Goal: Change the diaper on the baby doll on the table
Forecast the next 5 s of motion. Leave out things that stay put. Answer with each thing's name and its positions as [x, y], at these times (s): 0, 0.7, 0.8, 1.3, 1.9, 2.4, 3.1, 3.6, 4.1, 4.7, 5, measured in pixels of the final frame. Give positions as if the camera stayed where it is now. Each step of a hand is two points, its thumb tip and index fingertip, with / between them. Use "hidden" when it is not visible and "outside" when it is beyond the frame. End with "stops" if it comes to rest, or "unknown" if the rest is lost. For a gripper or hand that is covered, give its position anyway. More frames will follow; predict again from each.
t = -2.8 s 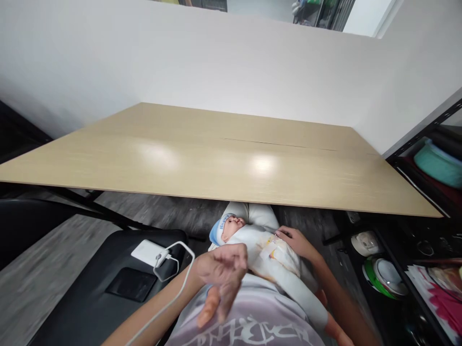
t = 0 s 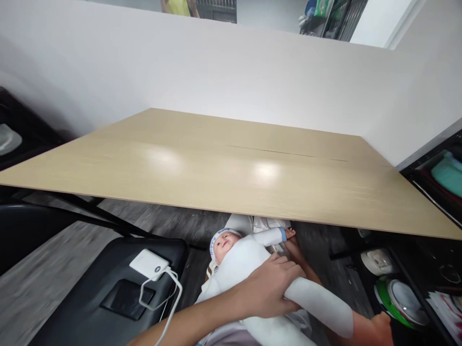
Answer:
baby doll in white outfit: [249, 269] [249, 268] [250, 269] [244, 272] [289, 244] [277, 222] [271, 181] [265, 156] [265, 153] [267, 149] [267, 149]
white disposable diaper: hidden [272, 226] [272, 226] [272, 226] [272, 226] [272, 226] [272, 226] [272, 226] [272, 226] [272, 226] [277, 244]
left hand: [303, 316]/[303, 289] [304, 316]/[304, 289] [304, 315]/[305, 289] [294, 319]/[300, 291] [244, 243]/[236, 213] [246, 205]/[247, 195] [240, 171]/[234, 165] [239, 150]/[235, 141] [238, 151]/[234, 142] [266, 266]/[261, 269] [268, 238]/[260, 244]

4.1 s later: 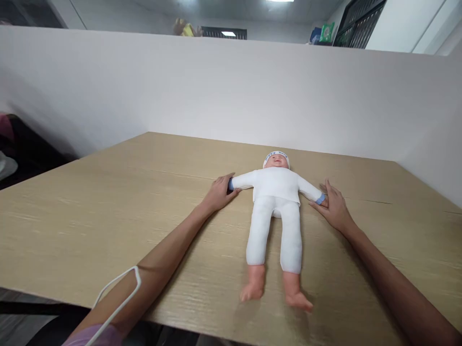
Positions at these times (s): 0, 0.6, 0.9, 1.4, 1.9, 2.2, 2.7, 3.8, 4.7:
baby doll in white outfit: [276, 190] [280, 195] [280, 195] [280, 195] [280, 195] [280, 195] [280, 195] [283, 185] [283, 181]
white disposable diaper: outside outside outside hidden outside outside outside [276, 323] hidden
left hand: [239, 189]/[236, 176] outside outside unknown
right hand: [312, 201]/[324, 179] outside outside outside outside outside outside/[259, 308] [269, 277]/[265, 245] unknown

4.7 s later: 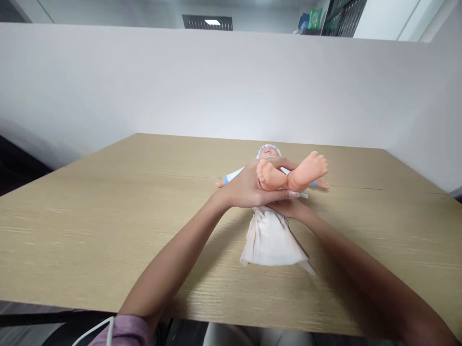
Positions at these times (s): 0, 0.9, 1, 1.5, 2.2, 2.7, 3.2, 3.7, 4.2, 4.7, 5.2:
baby doll in white outfit: [276, 175] [276, 180] [273, 181] [269, 195] [272, 193] [270, 190] stops
white disposable diaper: hidden hidden [272, 231] [272, 243] [272, 243] [274, 229] [272, 196] [272, 203] [275, 208] [273, 208] [269, 202]
left hand: [298, 198]/[299, 181] [297, 205]/[296, 188] [298, 205]/[297, 186] [292, 233]/[301, 210] [235, 248]/[262, 239] [258, 241]/[261, 234] [268, 173]/[262, 180] [247, 181]/[250, 176] [298, 203]/[292, 188] [295, 204]/[292, 180] [240, 197]/[239, 194]

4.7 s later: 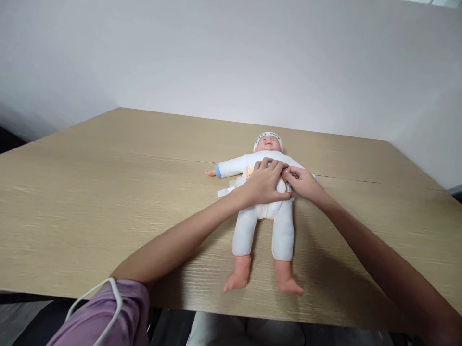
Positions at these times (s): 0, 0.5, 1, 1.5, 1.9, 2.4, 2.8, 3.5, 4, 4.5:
left hand: [292, 196]/[290, 170] [233, 186]/[232, 182] [230, 180]/[219, 190] [256, 163]/[254, 178] [258, 175]/[246, 174] [258, 226]/[248, 227] [264, 216]/[253, 220] [260, 211]/[248, 205] [263, 210]/[259, 209] [260, 204]/[256, 204]
right hand: [280, 171]/[287, 180] [288, 195]/[282, 182] [253, 178]/[262, 179] [258, 172]/[265, 180] [265, 171]/[269, 170] [281, 223]/[282, 219] [272, 223]/[273, 221] [273, 217]/[285, 207] [275, 216]/[279, 216] [281, 211]/[285, 211]

